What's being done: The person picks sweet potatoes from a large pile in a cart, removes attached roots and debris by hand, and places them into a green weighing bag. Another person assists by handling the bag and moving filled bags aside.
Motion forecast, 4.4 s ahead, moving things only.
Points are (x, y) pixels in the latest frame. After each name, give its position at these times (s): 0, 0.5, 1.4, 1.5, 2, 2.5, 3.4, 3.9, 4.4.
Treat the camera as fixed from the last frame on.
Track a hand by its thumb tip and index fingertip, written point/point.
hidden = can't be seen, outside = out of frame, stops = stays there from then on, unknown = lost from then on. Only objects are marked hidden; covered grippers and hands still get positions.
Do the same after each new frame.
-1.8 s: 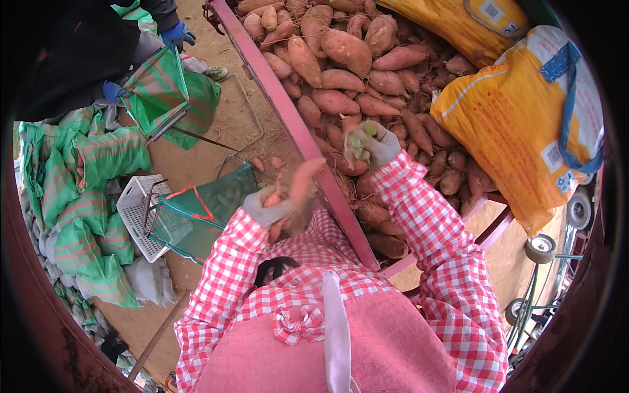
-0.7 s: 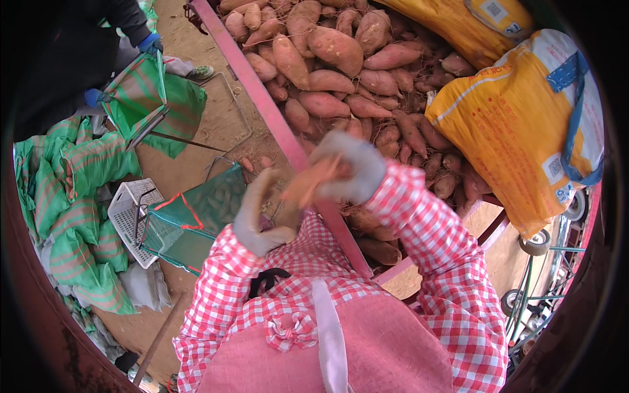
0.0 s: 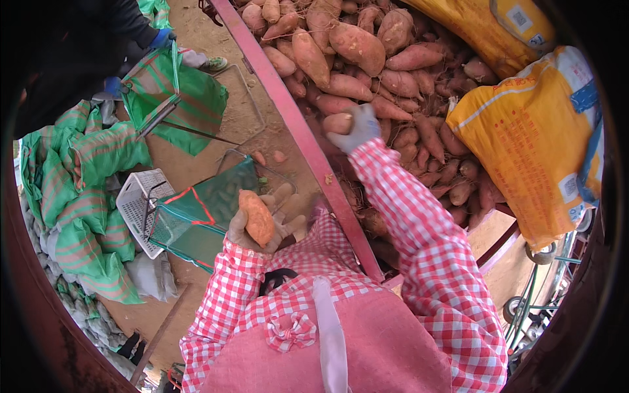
orange sweet potato: (257, 217) (199, 244) hidden hidden hidden hidden hidden hidden hidden
small oval sweet potato: (338, 123) (221, 231) hidden hidden hidden hidden hidden hidden hidden
tapered sweet potato: hidden hidden (366, 146) (377, 141) (415, 134) (245, 224) (235, 237) (237, 242) (224, 236)
left hand: (239, 214)/(272, 197) (182, 241)/(201, 219) (273, 202)/(292, 176) (289, 199)/(306, 179) (344, 216)/(346, 192) (242, 212)/(254, 199) (224, 224)/(234, 217) (224, 230)/(238, 221) (201, 229)/(235, 196)
right hand: (331, 136)/(342, 115) (319, 156)/(331, 142) (370, 163)/(362, 153) (378, 157)/(373, 145) (399, 158)/(397, 135) (332, 158)/(336, 143) (304, 144)/(313, 136) (304, 149)/(313, 143) (333, 138)/(333, 123)

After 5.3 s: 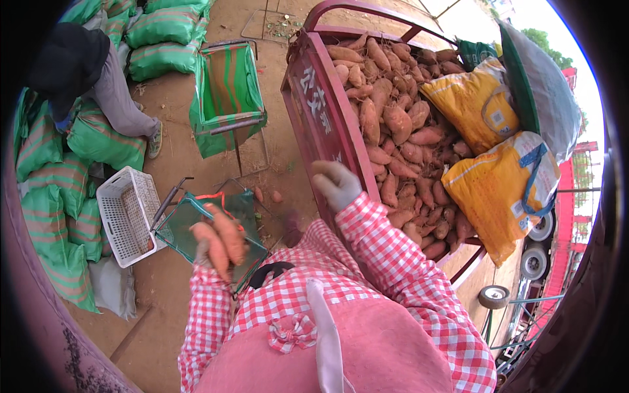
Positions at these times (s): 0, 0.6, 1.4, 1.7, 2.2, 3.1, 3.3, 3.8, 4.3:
small orange sweet potato: hidden (337, 78) (257, 161) (203, 219) hidden hidden hidden hidden hidden
small sweet potato: hidden hidden (312, 152) (232, 225) hidden hidden hidden hidden hidden
small oval sweet potato: hidden hidden hidden hidden (364, 87) (222, 217) (213, 239) hidden hidden
reddish sweet potato: hidden hidden hidden hidden hidden hidden hidden (364, 88) (353, 129)
left hand: (204, 241)/(231, 223) (230, 227)/(229, 222) (286, 149)/(278, 136) (218, 212)/(205, 202) (244, 184)/(239, 176) (200, 203)/(219, 200) (197, 233)/(196, 236) (271, 163)/(268, 161) (349, 125)/(357, 135)
right hand: (316, 178)/(317, 165) (344, 99)/(343, 72) (323, 163)/(314, 140) (370, 70)/(381, 59) (366, 91)/(366, 76) (413, 142)/(410, 135) (393, 111)/(393, 99) (371, 92)/(370, 91) (381, 142)/(370, 138)

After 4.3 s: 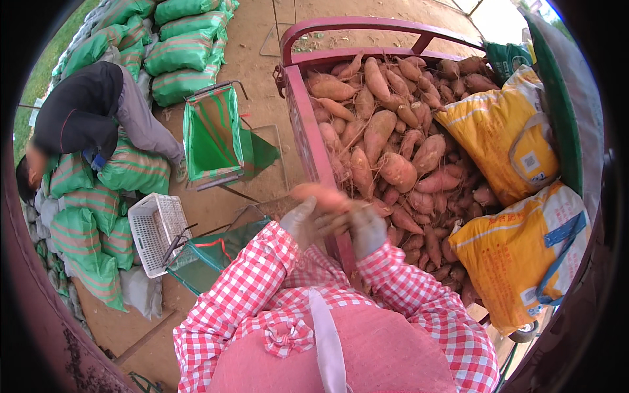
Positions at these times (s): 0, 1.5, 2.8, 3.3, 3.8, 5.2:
sweet potato with stringy roots: hidden (345, 140) (229, 223) (184, 271) hidden hidden
pair of small sweet potatoes: hidden hidden (350, 114) (265, 204) (218, 262) hidden
left hand: (308, 198)/(328, 200) (233, 226)/(238, 216) (226, 232)/(233, 210) (179, 284)/(175, 255) (228, 276)/(230, 271) (277, 222)/(266, 192)
right hand: (354, 211)/(343, 204) (346, 142)/(350, 144) (340, 126)/(351, 108) (269, 214)/(256, 178) (213, 276)/(215, 251) (358, 136)/(357, 131)

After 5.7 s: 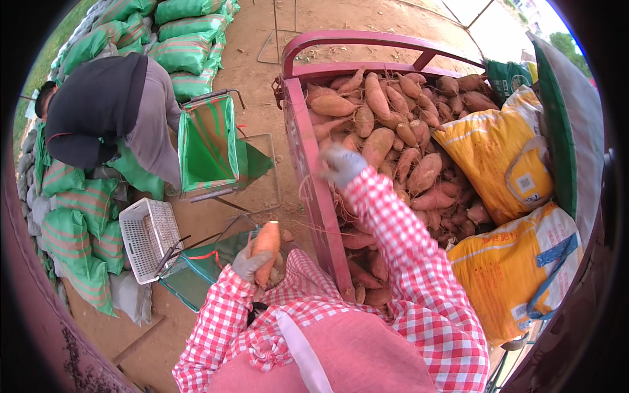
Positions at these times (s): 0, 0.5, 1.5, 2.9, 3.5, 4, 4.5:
thick orange sweet potato: (265, 252) (245, 246) (235, 227) hidden hidden hidden hidden
oblong sweet potato: hidden (329, 138) (228, 243) hidden hidden hidden hidden
pointed sweet potato: hidden hidden hidden (386, 104) (229, 247) (241, 245) (254, 225)
sweet potato with long root: hidden hidden hidden hidden (409, 88) (417, 100) (276, 214)
left hand: (269, 256)/(275, 243) (240, 247)/(247, 228) (227, 245)/(224, 216) (223, 260)/(214, 244) (220, 243)/(233, 235) (232, 238)/(246, 228) (233, 223)/(263, 200)
right hand: (321, 173)/(322, 161) (342, 137)/(340, 129) (255, 264)/(258, 247) (379, 113)/(395, 111) (405, 96)/(424, 86) (418, 106)/(420, 100) (284, 233)/(283, 198)

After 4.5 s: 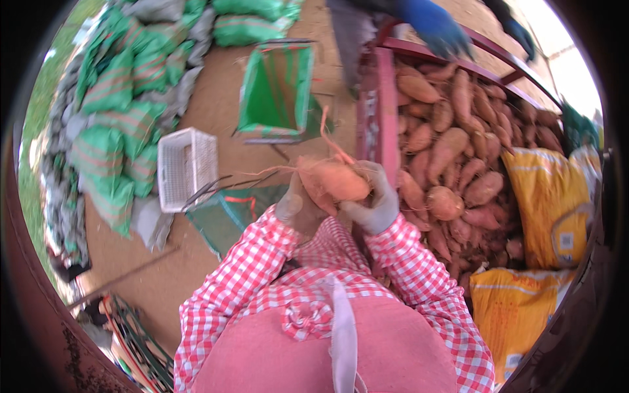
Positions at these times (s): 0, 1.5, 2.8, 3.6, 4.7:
small brownish sweet potato: hidden (490, 144) (259, 211) (261, 218) hidden
left hand: (296, 179)/(328, 162) (255, 205)/(260, 199) (253, 200)/(261, 191) (252, 202)/(260, 199) (214, 236)/(223, 236)
right hand: (344, 204)/(354, 167) (481, 153)/(501, 136) (477, 143)/(486, 137) (479, 151)/(499, 142) (253, 245)/(249, 225)

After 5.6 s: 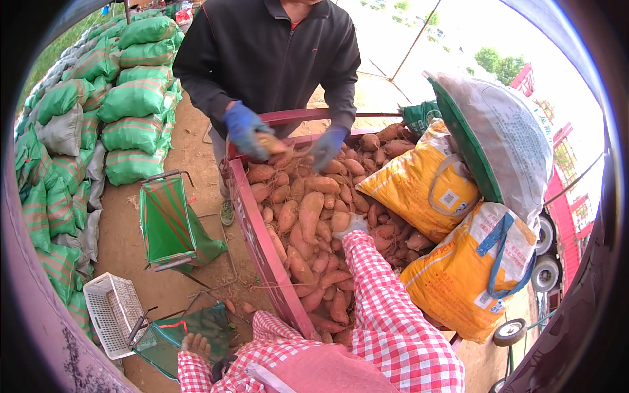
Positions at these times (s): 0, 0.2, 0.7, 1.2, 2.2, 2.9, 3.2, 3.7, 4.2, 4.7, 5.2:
stubby sweet potato: hidden hidden hidden hidden (232, 308) (213, 317) (191, 342) hidden hidden hidden hidden
plump sweet potato: hidden hidden hidden hidden hidden (328, 228) (233, 289) hidden hidden hidden hidden
tapered orange sweet potato: hidden hidden hidden hidden hidden hidden hidden hidden hidden (236, 313) (214, 323)
left hand: (182, 337)/(190, 333) (183, 338)/(192, 334) (184, 340)/(192, 338) (181, 343)/(187, 340) (222, 303)/(235, 295) (200, 321)/(215, 304) (180, 344)/(187, 331) (161, 368)/(166, 366) (186, 328)/(192, 322) (229, 304)/(238, 294) (199, 309)/(211, 307)
right hand: (333, 235)/(351, 213) (330, 241)/(344, 217) (322, 268)/(324, 243) (335, 232)/(343, 220) (331, 213)/(344, 203) (321, 240)/(326, 223) (238, 298)/(227, 290) (242, 284)/(238, 268) (339, 225)/(351, 216) (308, 239)/(310, 230) (353, 214)/(363, 209)

